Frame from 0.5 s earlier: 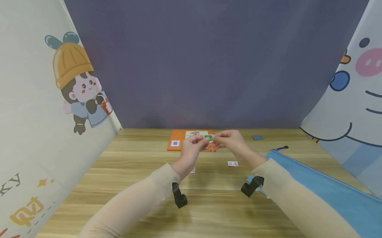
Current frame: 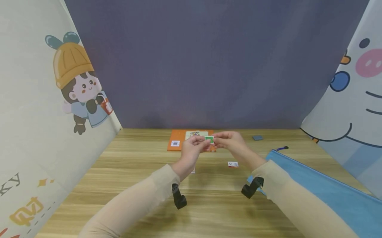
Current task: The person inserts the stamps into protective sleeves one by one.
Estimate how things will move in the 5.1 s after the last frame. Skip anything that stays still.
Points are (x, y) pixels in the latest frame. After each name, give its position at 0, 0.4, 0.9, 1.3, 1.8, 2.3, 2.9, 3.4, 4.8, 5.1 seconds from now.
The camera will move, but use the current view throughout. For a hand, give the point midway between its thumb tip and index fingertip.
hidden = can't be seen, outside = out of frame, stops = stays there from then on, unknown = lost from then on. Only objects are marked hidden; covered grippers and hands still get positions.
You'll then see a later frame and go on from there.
green stamp: (209, 139) (211, 140) (210, 140) (209, 140) (209, 141) (209, 142) (211, 144) (211, 146) (211, 153) (211, 153)
clear protective sleeve: (208, 141) (209, 141) (209, 142) (209, 142) (208, 142) (208, 143) (211, 144) (211, 147) (211, 153) (211, 153)
left hand: (210, 140) (209, 140) (209, 141) (208, 141) (208, 142) (208, 143) (209, 146) (210, 147) (211, 154) (210, 154)
right hand: (215, 139) (216, 138) (215, 139) (215, 139) (214, 139) (216, 139) (216, 141) (217, 142) (217, 151) (217, 151)

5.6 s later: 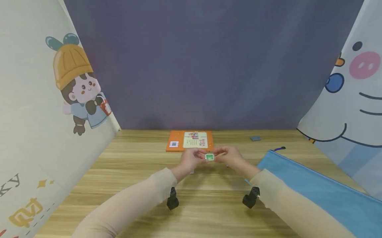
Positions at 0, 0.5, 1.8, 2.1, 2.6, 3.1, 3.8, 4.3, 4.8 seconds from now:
green stamp: (209, 157) (210, 163) (209, 169) stops
clear protective sleeve: (209, 157) (210, 163) (209, 170) stops
left hand: (209, 159) (209, 165) (210, 172) (209, 171) (209, 172) (209, 171) (225, 173) (237, 184) (238, 185)
right hand: (216, 157) (214, 163) (214, 171) (214, 171) (215, 171) (216, 169) (230, 157) (233, 161) (234, 163)

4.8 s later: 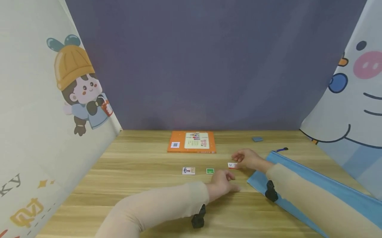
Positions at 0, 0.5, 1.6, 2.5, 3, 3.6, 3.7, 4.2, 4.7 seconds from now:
white and red stamp: (232, 165) (233, 165) (235, 158) (232, 143) (227, 136) (222, 135) (222, 135) (220, 136) (219, 137)
clear protective sleeve: (241, 189) (241, 189) (232, 177) (221, 150) (210, 140) stops
left hand: (240, 187) (239, 188) (236, 176) (224, 149) (216, 142) (214, 140) stops
right hand: (236, 164) (237, 166) (238, 163) (234, 146) (229, 139) (223, 138) (223, 138) (221, 140) (220, 141)

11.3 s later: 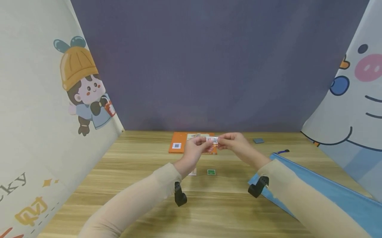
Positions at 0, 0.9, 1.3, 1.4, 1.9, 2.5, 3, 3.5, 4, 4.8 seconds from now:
white and red stamp: (213, 141) (214, 141) (214, 141) (214, 141) (213, 141) (213, 142) (212, 143) (213, 143) (214, 144) (217, 148)
clear protective sleeve: (212, 143) (211, 143) (211, 143) (211, 143) (211, 143) (211, 144) (211, 144) (212, 144) (214, 145) (217, 149)

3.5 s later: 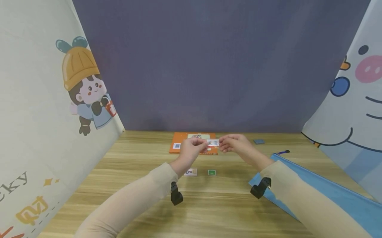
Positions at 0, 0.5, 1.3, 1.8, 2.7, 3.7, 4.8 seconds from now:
white and red stamp: (213, 143) (215, 144) (218, 148) (223, 151) (229, 157) (232, 169) (233, 171)
clear protective sleeve: (213, 144) (214, 145) (218, 149) (223, 151) (229, 158) (232, 170) (233, 171)
left hand: (211, 144) (212, 143) (215, 147) (221, 152) (228, 160) (232, 173) (232, 173)
right hand: (222, 141) (221, 142) (224, 145) (228, 148) (235, 155) (239, 169) (237, 171)

